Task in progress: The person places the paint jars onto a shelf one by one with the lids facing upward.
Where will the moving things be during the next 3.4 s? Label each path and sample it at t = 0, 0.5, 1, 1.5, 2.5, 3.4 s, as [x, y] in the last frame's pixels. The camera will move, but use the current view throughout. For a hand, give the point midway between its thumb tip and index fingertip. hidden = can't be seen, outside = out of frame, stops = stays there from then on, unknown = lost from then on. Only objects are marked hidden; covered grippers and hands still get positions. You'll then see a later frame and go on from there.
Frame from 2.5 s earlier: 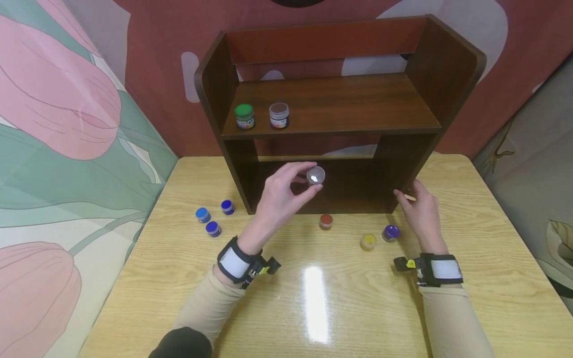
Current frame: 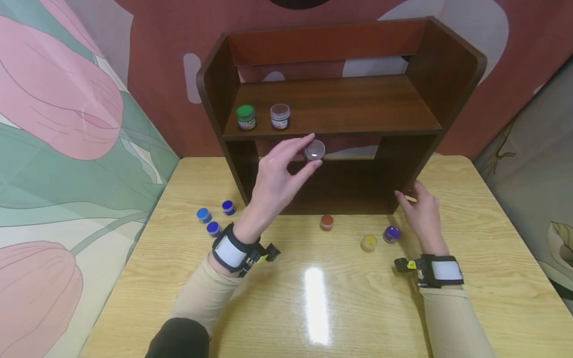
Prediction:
dark brown paint jar: [314, 151] [315, 142] [317, 137] [317, 130] [318, 122] [321, 118]
left hand: [320, 149] [320, 140] [323, 135] [322, 128] [323, 120] [326, 114]

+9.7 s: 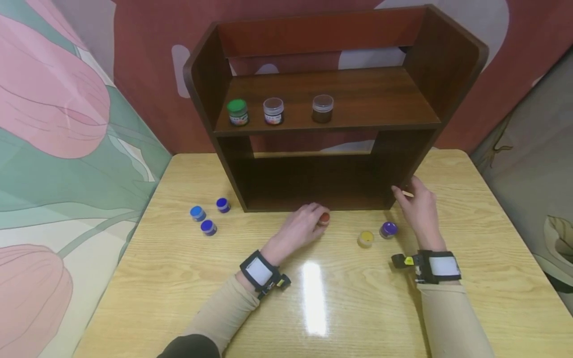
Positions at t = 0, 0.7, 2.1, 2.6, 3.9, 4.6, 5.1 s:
orange-red paint jar: [324, 218] [323, 218] [323, 218] [323, 217] [324, 211] [324, 208] [324, 206]
left hand: [329, 220] [327, 219] [329, 219] [329, 216] [331, 212] [329, 207] [330, 206]

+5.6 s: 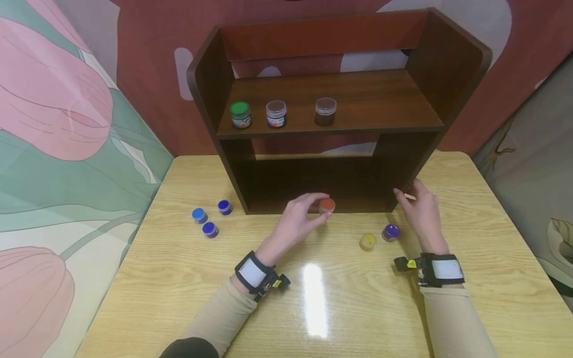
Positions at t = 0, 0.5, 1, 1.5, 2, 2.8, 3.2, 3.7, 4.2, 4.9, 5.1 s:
orange-red paint jar: [327, 207] [326, 204] [326, 203] [326, 201] [327, 193] [329, 183] [330, 179] [332, 175] [333, 170] [335, 164] [336, 162]
left hand: [332, 206] [331, 204] [331, 203] [332, 201] [333, 192] [336, 183] [336, 178] [338, 175] [340, 170] [342, 164] [343, 162]

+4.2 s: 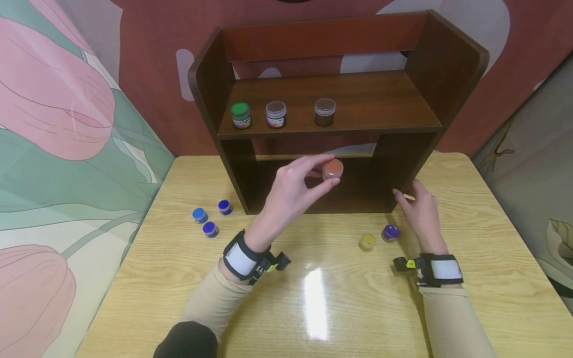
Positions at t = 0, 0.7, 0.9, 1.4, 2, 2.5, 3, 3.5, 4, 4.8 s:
orange-red paint jar: [332, 170] [335, 164] [335, 162] [339, 156] [344, 148] [350, 140] [355, 133] [357, 130] [359, 126] [362, 117]
left hand: [339, 170] [341, 164] [342, 162] [345, 157] [351, 148] [356, 139] [362, 133] [364, 129] [366, 124] [369, 114]

